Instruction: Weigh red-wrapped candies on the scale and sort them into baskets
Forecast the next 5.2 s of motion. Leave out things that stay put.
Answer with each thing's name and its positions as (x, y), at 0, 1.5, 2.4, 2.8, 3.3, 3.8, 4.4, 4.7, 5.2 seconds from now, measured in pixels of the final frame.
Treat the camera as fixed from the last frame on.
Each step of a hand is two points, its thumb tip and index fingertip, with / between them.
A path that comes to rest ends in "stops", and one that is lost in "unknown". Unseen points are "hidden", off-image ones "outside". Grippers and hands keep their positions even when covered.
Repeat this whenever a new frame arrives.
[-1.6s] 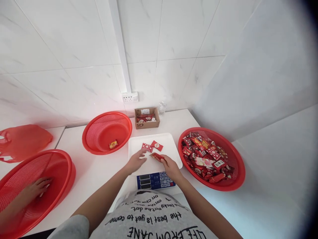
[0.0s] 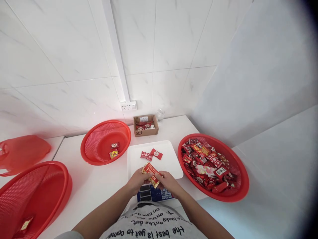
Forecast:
long red and gold snack packet: (152, 175) (122, 146) stops
red candy with white pattern: (146, 156) (149, 156) (147, 161) (152, 173) (154, 175) (148, 169) (153, 177) stops
red candy with round logo: (157, 154) (157, 154) (160, 156) (156, 175) (158, 177) (159, 170) (158, 172) (157, 173) (157, 177)
left hand: (154, 173)/(153, 172) (145, 163)/(150, 156) (149, 161)/(146, 160) (159, 175)/(156, 177) (160, 176)/(157, 181) (150, 168)/(150, 171) (156, 173)/(156, 175) (154, 172)/(156, 174) (155, 173)/(157, 173)
right hand: (153, 172)/(155, 178) (158, 170)/(157, 172) (163, 157)/(160, 153) (155, 167)/(159, 173) (157, 168)/(160, 175) (160, 169)/(159, 161) (158, 172)/(154, 169) (156, 174)/(153, 170) (155, 179)/(152, 173)

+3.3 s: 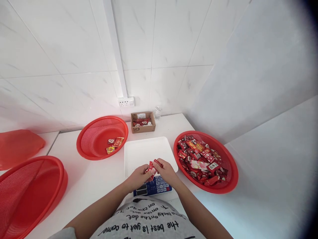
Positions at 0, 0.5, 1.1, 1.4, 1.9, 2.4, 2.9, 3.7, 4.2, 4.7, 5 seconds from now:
red candy with white pattern: (150, 169) (144, 164) (149, 171) (147, 172) (148, 173) (148, 172) (148, 175) (117, 160) (112, 152) (109, 148) (110, 142)
red candy with round logo: (154, 171) (155, 164) (154, 166) (153, 167) (152, 171) (154, 176) (154, 179) (124, 152) (114, 147) (111, 142) (105, 143)
left hand: (156, 170)/(153, 175) (147, 162)/(146, 166) (152, 167)/(152, 170) (151, 166)/(152, 169) (151, 167)/(153, 168) (153, 170)/(152, 172) (154, 173)/(151, 174) (118, 151)/(118, 153) (109, 147)/(110, 147) (106, 144)/(107, 145) (103, 142)/(104, 141)
right hand: (153, 163)/(156, 170) (155, 164)/(155, 157) (154, 166)/(150, 164) (152, 168)/(149, 165) (151, 173)/(148, 168) (153, 169)/(153, 171) (153, 171)/(154, 174) (178, 161)/(176, 159) (182, 162)/(180, 162) stops

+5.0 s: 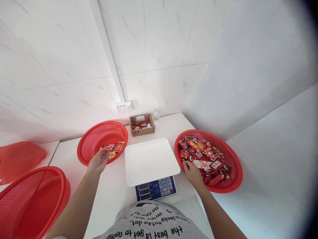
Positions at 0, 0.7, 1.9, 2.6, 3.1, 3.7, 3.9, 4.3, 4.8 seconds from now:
red candy with round logo: (105, 149) (101, 156) stops
handful of red candies with gold labels: hidden hidden (198, 152) (156, 159) (157, 157) (150, 163) stops
red candy with white label: hidden hidden hidden hidden hidden hidden hidden (189, 158) (173, 160)
left hand: (103, 149)/(104, 148) (134, 166)/(134, 164) (138, 170)/(137, 170) (146, 174)/(147, 167) (162, 166)/(163, 157) (152, 173)/(155, 160) (152, 173)/(154, 160) (152, 173)/(154, 160) (152, 174)/(151, 157)
right hand: (184, 163)/(182, 163) (185, 162)/(190, 153) (193, 152)/(193, 148) (164, 164)/(163, 158) (186, 163)/(185, 159) (184, 163)/(185, 157) (188, 165)/(185, 159) (189, 156)/(187, 157) (180, 156)/(176, 153)

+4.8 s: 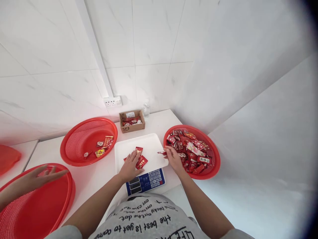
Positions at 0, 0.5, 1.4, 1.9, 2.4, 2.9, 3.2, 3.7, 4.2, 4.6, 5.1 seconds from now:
red plastic basket: (36, 202) (36, 202) (36, 202) (64, 174) (81, 158) stops
handful of red candies with gold labels: (139, 158) (139, 158) (139, 158) (139, 158) (139, 158) (143, 157) (144, 155) (133, 149) (104, 154) (100, 156) (100, 156)
red candy with white label: (162, 153) (145, 152) (145, 152) (145, 152) (145, 152) (146, 153) (147, 153) (136, 147) (113, 148) (93, 149) (93, 149)
left hand: (142, 168)/(141, 152) (144, 168)/(142, 154) (94, 173)/(86, 163) (97, 174)/(94, 164) (122, 161)/(122, 154) (146, 162)/(144, 149) (147, 159)/(147, 151) (136, 146)/(133, 147) (104, 147)/(101, 145) (110, 158)/(109, 153) (109, 161)/(107, 155)
right hand: (168, 149)/(165, 147) (172, 156)/(171, 152) (175, 158)/(173, 159) (175, 158)/(173, 158) (175, 157)/(173, 158) (175, 158)/(173, 158) (175, 157)/(173, 158) (175, 158)/(173, 158) (175, 158)/(172, 158) (174, 158)/(171, 158) (176, 155)/(174, 156)

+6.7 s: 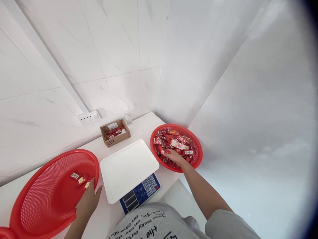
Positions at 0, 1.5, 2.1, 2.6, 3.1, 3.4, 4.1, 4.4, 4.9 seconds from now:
handful of dark red and orange candies: hidden (162, 152) (124, 164) (124, 164) (128, 167) (129, 169) stops
left hand: (99, 184)/(93, 179) (114, 178)/(108, 166) (126, 177)/(123, 165) (123, 172)/(120, 163) (132, 179)/(131, 168) (118, 178)/(115, 168) (129, 183)/(126, 171) (134, 185)/(132, 171) (138, 185)/(134, 166)
right hand: (163, 155)/(161, 152) (160, 150)/(157, 152) (155, 153)/(153, 148) (161, 158)/(159, 155) (161, 158)/(161, 159) (160, 157)/(160, 158) (143, 152)/(139, 152) (140, 171)/(136, 165) (153, 159)/(150, 156)

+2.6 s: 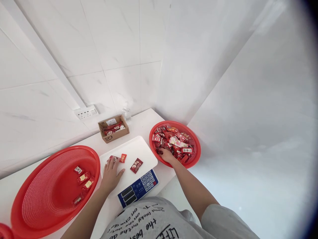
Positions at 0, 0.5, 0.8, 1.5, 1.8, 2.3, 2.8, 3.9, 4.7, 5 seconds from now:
handful of dark red and orange candies: (122, 160) (126, 162) (127, 165) (127, 165) (127, 165) (127, 168) (128, 164) (125, 168) stops
left hand: (122, 168)/(119, 158) (130, 174)/(130, 163) (117, 174)/(113, 164) (127, 179)/(125, 167) (132, 180)/(130, 167) (136, 180)/(132, 162) (134, 168)/(131, 155) (116, 184)/(114, 175) (118, 185)/(116, 175) (121, 184)/(119, 174)
right hand: (159, 155)/(158, 151) (160, 154)/(159, 155) (159, 154)/(159, 155) (142, 149)/(138, 149) (138, 167)/(134, 162) (152, 155)/(149, 152) (160, 154)/(157, 153) (159, 155)/(157, 152) (163, 149)/(163, 148) (163, 147)/(164, 147)

